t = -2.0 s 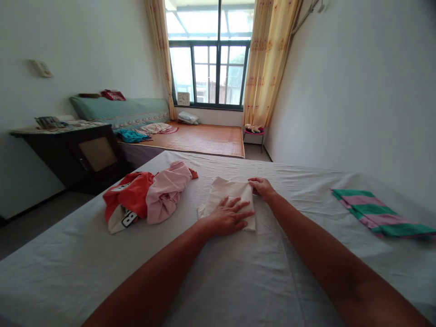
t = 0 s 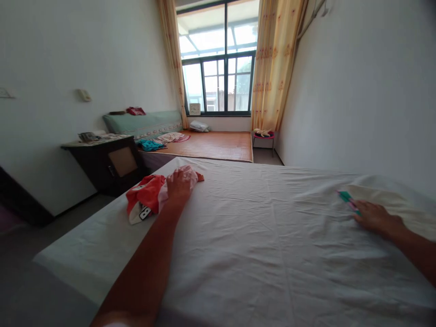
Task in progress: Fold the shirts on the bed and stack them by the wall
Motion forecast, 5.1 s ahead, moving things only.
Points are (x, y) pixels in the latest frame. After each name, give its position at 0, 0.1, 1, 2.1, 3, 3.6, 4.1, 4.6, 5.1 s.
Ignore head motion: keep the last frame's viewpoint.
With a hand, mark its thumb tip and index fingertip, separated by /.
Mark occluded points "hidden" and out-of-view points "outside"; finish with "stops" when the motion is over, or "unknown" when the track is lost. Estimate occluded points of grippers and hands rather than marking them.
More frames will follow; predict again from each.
pink shirt with red collar: (180, 184) (179, 187) (277, 222) (266, 208) (261, 224) (260, 224) (254, 203) (252, 205) (256, 208)
left hand: (190, 183)/(193, 176) (182, 181)/(183, 178) (241, 205)/(246, 201) (233, 195)/(236, 197) (229, 197)/(231, 199) (235, 199)/(239, 193) (224, 184)/(213, 166) (216, 233)/(228, 224) (212, 229)/(218, 228)

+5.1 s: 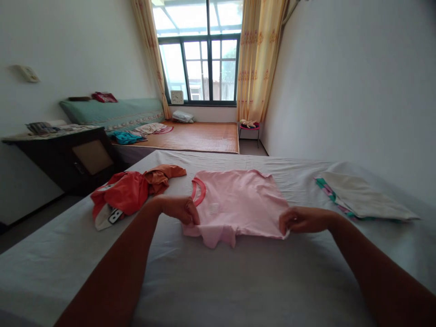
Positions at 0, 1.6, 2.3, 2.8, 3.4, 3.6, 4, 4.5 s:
pink shirt with red collar: (238, 203) (238, 195) (237, 195) (237, 195) stops
left hand: (192, 228)/(198, 226) (200, 204)/(204, 198) (203, 200)/(208, 189) (206, 190)/(205, 181) (205, 193)/(208, 180) (202, 196)/(210, 178) (205, 192)/(209, 184) (201, 189)/(207, 187)
right hand: (288, 230)/(284, 235) (281, 198)/(279, 190) (281, 201)/(276, 195) (279, 201)/(276, 198) (237, 197)/(232, 191) (225, 191)/(217, 176) (228, 194)/(228, 190) (232, 189)/(227, 182)

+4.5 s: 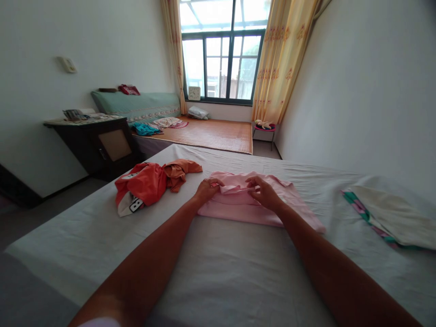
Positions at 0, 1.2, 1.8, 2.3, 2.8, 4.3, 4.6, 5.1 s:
left hand: (219, 187)/(224, 186) (236, 204)/(235, 193) (219, 172)/(220, 171) (231, 197)/(235, 197) (235, 178)/(233, 178) (239, 159)/(236, 160) (234, 174)/(235, 173) (228, 194)/(229, 193)
right hand: (252, 192)/(247, 184) (247, 198)/(245, 189) (288, 180)/(287, 172) (293, 184)/(289, 181) (289, 178)/(287, 176) (286, 172)/(285, 173) (296, 179)/(296, 177) (301, 190)/(298, 189)

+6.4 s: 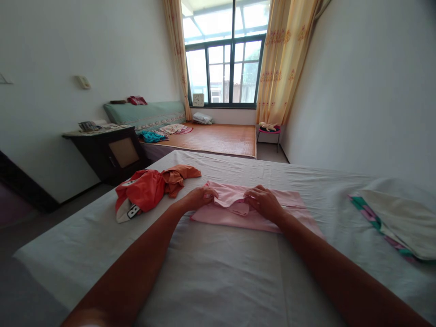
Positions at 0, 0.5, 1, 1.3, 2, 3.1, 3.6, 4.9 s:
left hand: (214, 199)/(219, 198) (213, 196)/(217, 195) (218, 188)/(218, 180) (215, 186)/(219, 181) (228, 204)/(231, 194) (212, 194)/(214, 196) (222, 203)/(226, 194) (226, 209)/(234, 203)
right hand: (248, 199)/(245, 198) (249, 198)/(247, 197) (246, 196)/(248, 191) (248, 196)/(248, 192) (251, 198)/(249, 191) (244, 199)/(242, 197) (251, 197)/(246, 193) (281, 207)/(275, 197)

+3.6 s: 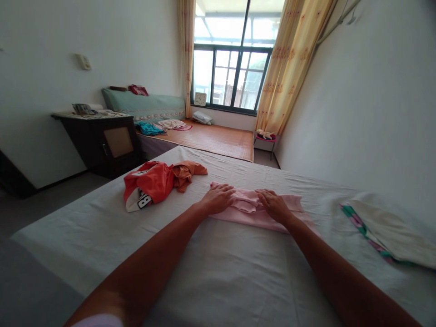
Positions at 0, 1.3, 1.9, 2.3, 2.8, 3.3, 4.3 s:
pink shirt with red collar: (258, 210) (263, 210) (260, 210) (248, 207) (230, 205) (233, 203) (235, 203)
left hand: (234, 201)/(237, 192) (236, 206)/(243, 201) (235, 209)/(244, 204) (229, 188)/(232, 189) (219, 192)/(220, 175) (234, 203)/(236, 195) (243, 235)/(254, 231)
right hand: (260, 197)/(254, 193) (286, 208)/(279, 200) (298, 216)/(310, 223) (269, 191)/(270, 188) (241, 182)/(238, 183) (233, 206)/(232, 196) (249, 197)/(249, 199)

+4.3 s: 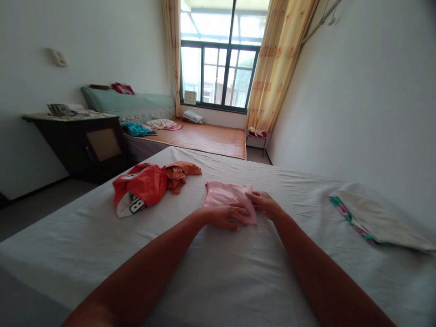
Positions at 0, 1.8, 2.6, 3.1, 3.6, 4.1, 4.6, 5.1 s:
pink shirt with red collar: (230, 201) (386, 217) stops
rust-orange long-sleeved shirt: (179, 174) (181, 174) (254, 198) (254, 201) (249, 190) (264, 197) (244, 225) (242, 222)
left hand: (240, 232)/(250, 227) (196, 181)/(199, 171) (243, 201)/(251, 189) (237, 205)/(243, 198) (222, 182)/(222, 182) (265, 235)/(267, 242) (219, 182)/(218, 181) (219, 186)/(217, 182)
right hand: (244, 194)/(245, 196) (317, 196)/(316, 181) (263, 199)/(262, 192) (270, 192)/(267, 191) (295, 188)/(298, 184) (258, 203)/(253, 187) (289, 215)/(287, 222) (287, 206)/(283, 206)

